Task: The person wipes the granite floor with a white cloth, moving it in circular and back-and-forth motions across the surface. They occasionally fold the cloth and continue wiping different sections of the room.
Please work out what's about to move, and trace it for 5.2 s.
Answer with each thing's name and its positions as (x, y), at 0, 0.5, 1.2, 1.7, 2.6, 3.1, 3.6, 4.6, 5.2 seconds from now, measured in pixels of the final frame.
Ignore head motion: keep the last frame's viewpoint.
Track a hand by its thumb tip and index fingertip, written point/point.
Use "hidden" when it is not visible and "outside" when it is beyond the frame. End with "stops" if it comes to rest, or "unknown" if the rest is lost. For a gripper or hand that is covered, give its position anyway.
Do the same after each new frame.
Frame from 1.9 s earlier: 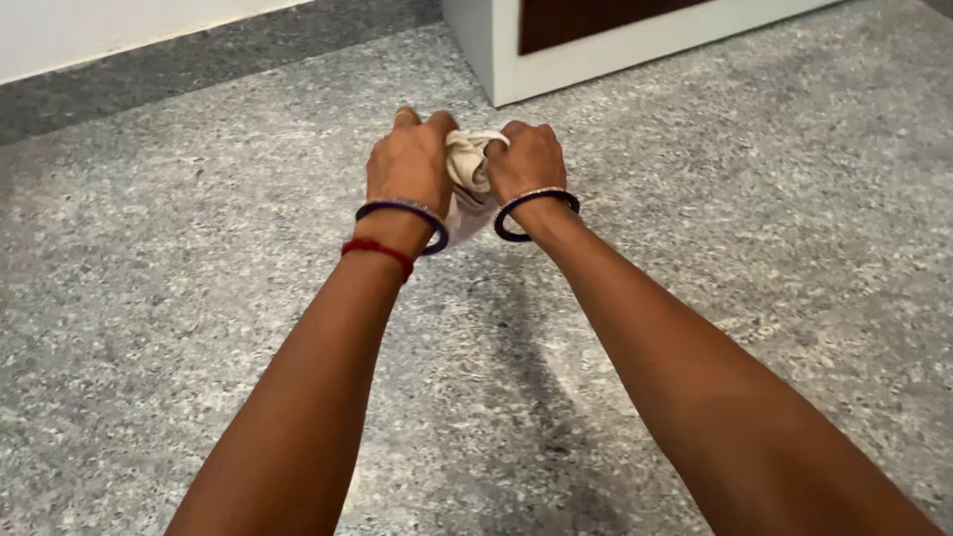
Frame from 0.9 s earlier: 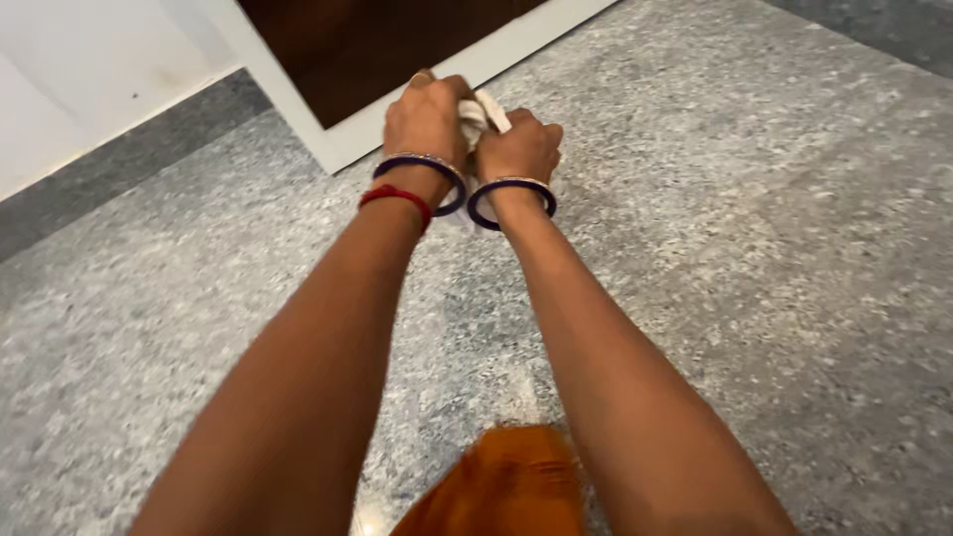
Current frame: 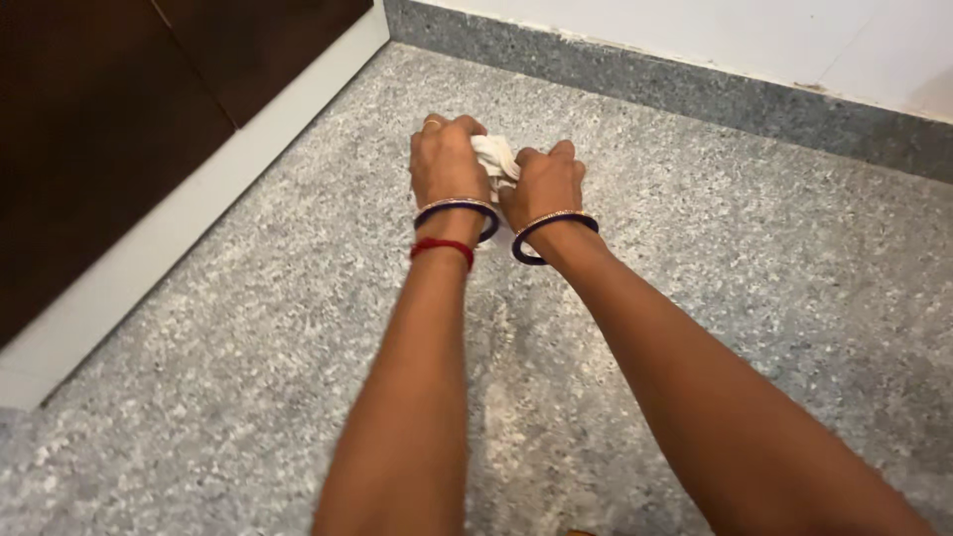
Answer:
white cloth: (496, 161) (426, 161) (307, 200) (341, 179) (502, 156) (466, 156) (487, 138) (588, 130) (622, 115)
left hand: (469, 146)/(478, 131) (389, 150)/(399, 134) (268, 183)/(280, 172) (303, 136)/(315, 105) (453, 105)/(454, 67) (452, 164)/(445, 125) (481, 182)/(468, 135) (593, 158)/(587, 123) (613, 143)/(619, 111)
right hand: (508, 188)/(519, 166) (450, 169)/(471, 165) (315, 165)/(336, 151) (375, 104)/(370, 110) (536, 107)/(550, 76) (471, 155)/(462, 129) (475, 163)/(472, 138) (585, 151)/(587, 125) (615, 140)/(620, 108)

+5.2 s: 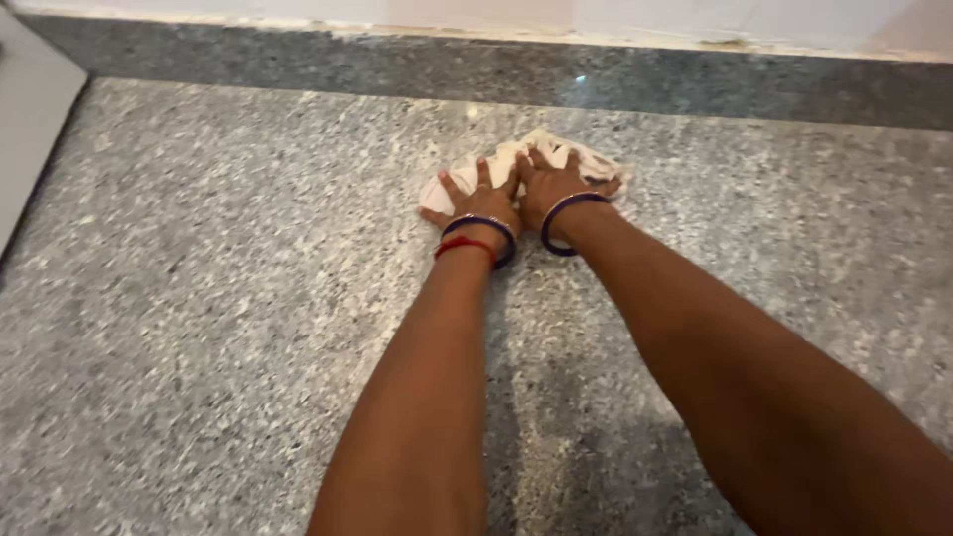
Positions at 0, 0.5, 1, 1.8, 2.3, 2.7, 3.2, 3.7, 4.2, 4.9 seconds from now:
white cloth: (521, 174) (598, 212) (590, 262) (590, 304) (530, 261) (582, 178) (568, 240) (442, 317) (228, 451) outside
left hand: (514, 214)/(517, 163) (576, 256)/(589, 206) (558, 306)/(564, 269) (552, 348)/(553, 312) (522, 291)/(511, 281) (625, 250)/(590, 181) (572, 288)/(570, 267) (432, 365)/(440, 339) (214, 484)/(216, 464) outside
right hand: (517, 208)/(520, 155) (586, 243)/(595, 195) (570, 326)/(576, 259) (578, 352)/(579, 302) (538, 283)/(544, 267) (612, 227)/(607, 197) (595, 288)/(598, 274) (445, 375)/(458, 351) (238, 514)/(247, 502) outside

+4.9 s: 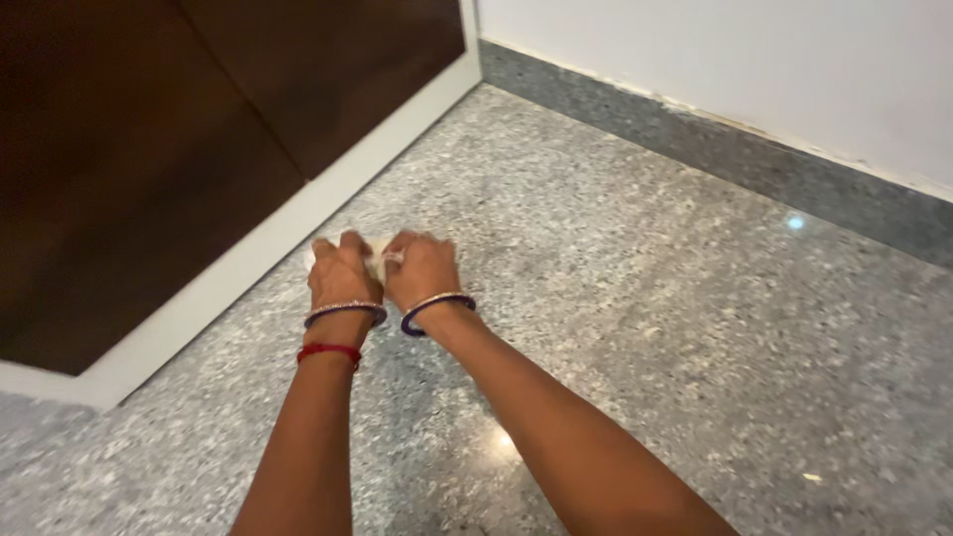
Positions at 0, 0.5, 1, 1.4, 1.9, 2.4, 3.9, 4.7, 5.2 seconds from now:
white cloth: (377, 262) (331, 254) (381, 272) (398, 250) (461, 273) (466, 277) (306, 374) (292, 352) (355, 298)
left hand: (369, 270)/(363, 254) (341, 272)/(330, 273) (324, 247)/(318, 230) (335, 245)/(344, 212) (453, 300)/(449, 261) (461, 298)/(470, 272) (277, 360)/(280, 350) (191, 358)/(205, 338) (360, 311)/(350, 284)
right hand: (393, 260)/(393, 256) (353, 227)/(333, 218) (412, 224)/(409, 215) (448, 211)/(442, 205) (482, 307)/(477, 285) (493, 313)/(483, 285) (318, 361)/(325, 343) (340, 308)/(334, 291) (376, 344)/(384, 306)

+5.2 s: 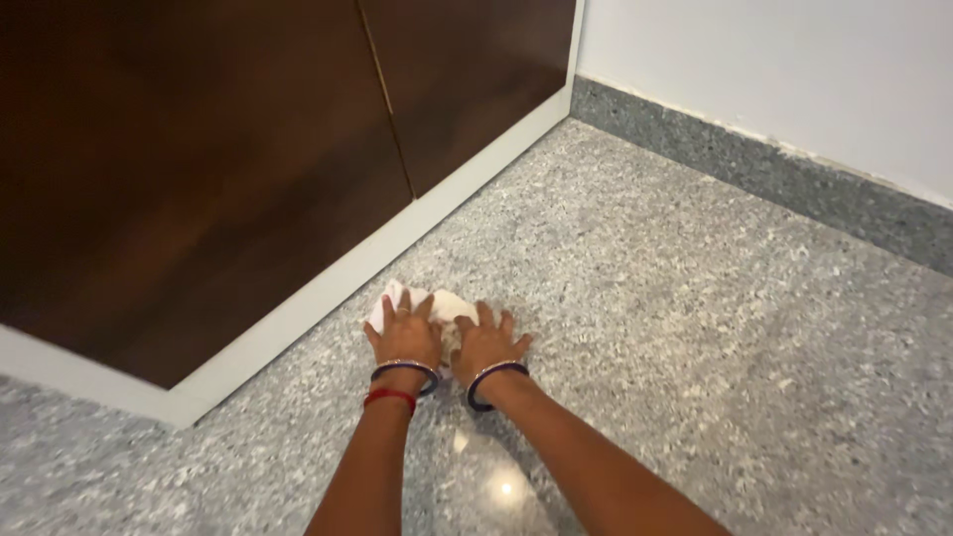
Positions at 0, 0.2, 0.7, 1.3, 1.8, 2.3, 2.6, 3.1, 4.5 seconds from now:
white cloth: (435, 310) (430, 307) (378, 345) (359, 454) (323, 472) (496, 352) (528, 362) (510, 433) outside
left hand: (438, 323)/(428, 296) (456, 326)/(454, 290) (385, 372)/(382, 337) (367, 480)/(360, 448) (281, 458)/(285, 445) (480, 367)/(476, 333) (519, 409)/(531, 368) (517, 471)/(517, 444) outside
right hand: (455, 358)/(462, 320) (453, 353)/(468, 320) (419, 382)/(417, 360) (395, 480)/(404, 473) (344, 468)/(337, 448) (510, 388)/(504, 333) (550, 427)/(543, 382) (544, 488)/(545, 452) outside

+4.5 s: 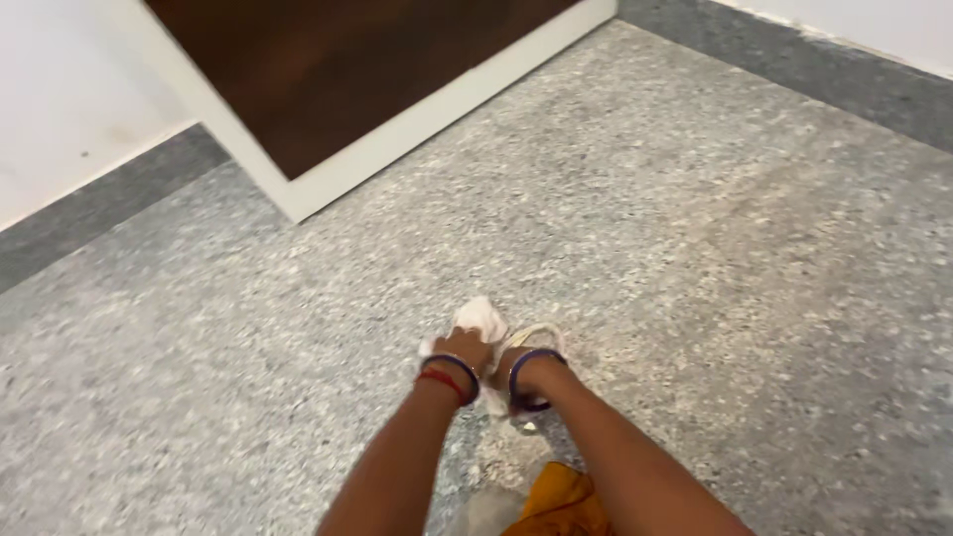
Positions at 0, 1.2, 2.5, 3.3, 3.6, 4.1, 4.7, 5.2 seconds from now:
white cloth: (491, 345) (496, 292) (376, 410) (295, 373) (309, 354) (349, 278) (362, 287) (353, 341)
left hand: (477, 358)/(479, 351) (482, 318)/(490, 274) (375, 416)/(355, 396) (210, 343)/(225, 320) (225, 316)/(239, 301) (347, 293)/(333, 254) (368, 332)/(361, 291) (352, 381)/(354, 348)
right hand: (497, 394)/(507, 382) (508, 333)/(515, 293) (386, 470)/(387, 422) (348, 310)/(334, 304) (362, 294)/(343, 284) (354, 296)/(352, 262) (383, 326)/(367, 303) (372, 382)/(356, 363)

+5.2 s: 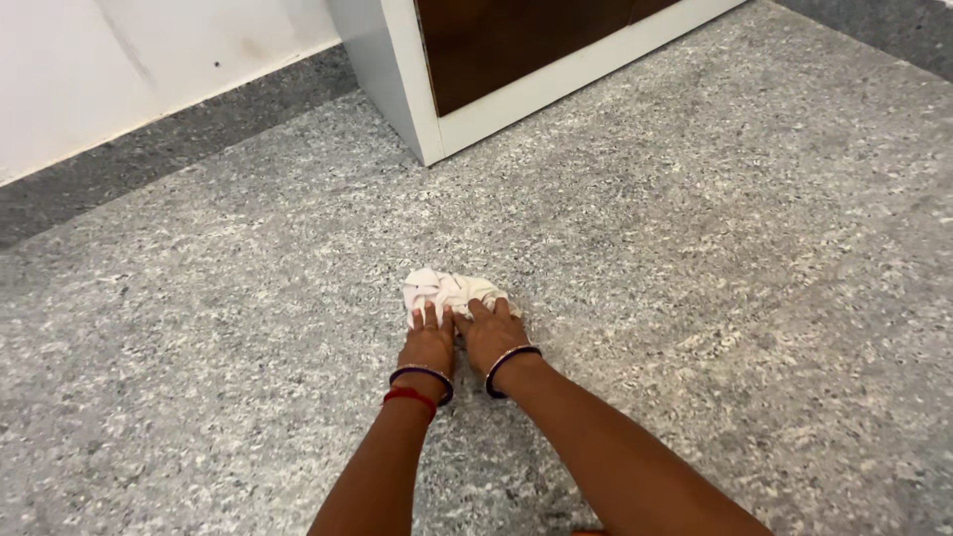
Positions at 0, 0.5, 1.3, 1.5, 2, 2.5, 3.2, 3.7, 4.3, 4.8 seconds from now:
white cloth: (453, 296) (439, 342) (611, 291) (618, 296) (614, 314) (587, 354) (513, 383) (440, 403) (463, 318) (476, 330)
left hand: (440, 336)/(445, 305) (435, 365)/(433, 353) (571, 277)/(584, 272) (617, 316)/(619, 286) (607, 334)/(629, 319) (576, 355)/(588, 351) (493, 391)/(492, 367) (418, 378)/(413, 364) (428, 295)/(428, 263) (452, 351)/(469, 333)
right hand: (474, 337)/(458, 317) (458, 380)/(460, 372) (669, 271)/(668, 260) (640, 316)/(639, 294) (654, 352)/(646, 318) (617, 400)/(608, 347) (519, 447)/(523, 389) (434, 402)/(437, 401) (504, 301)/(495, 272) (494, 353)/(479, 329)

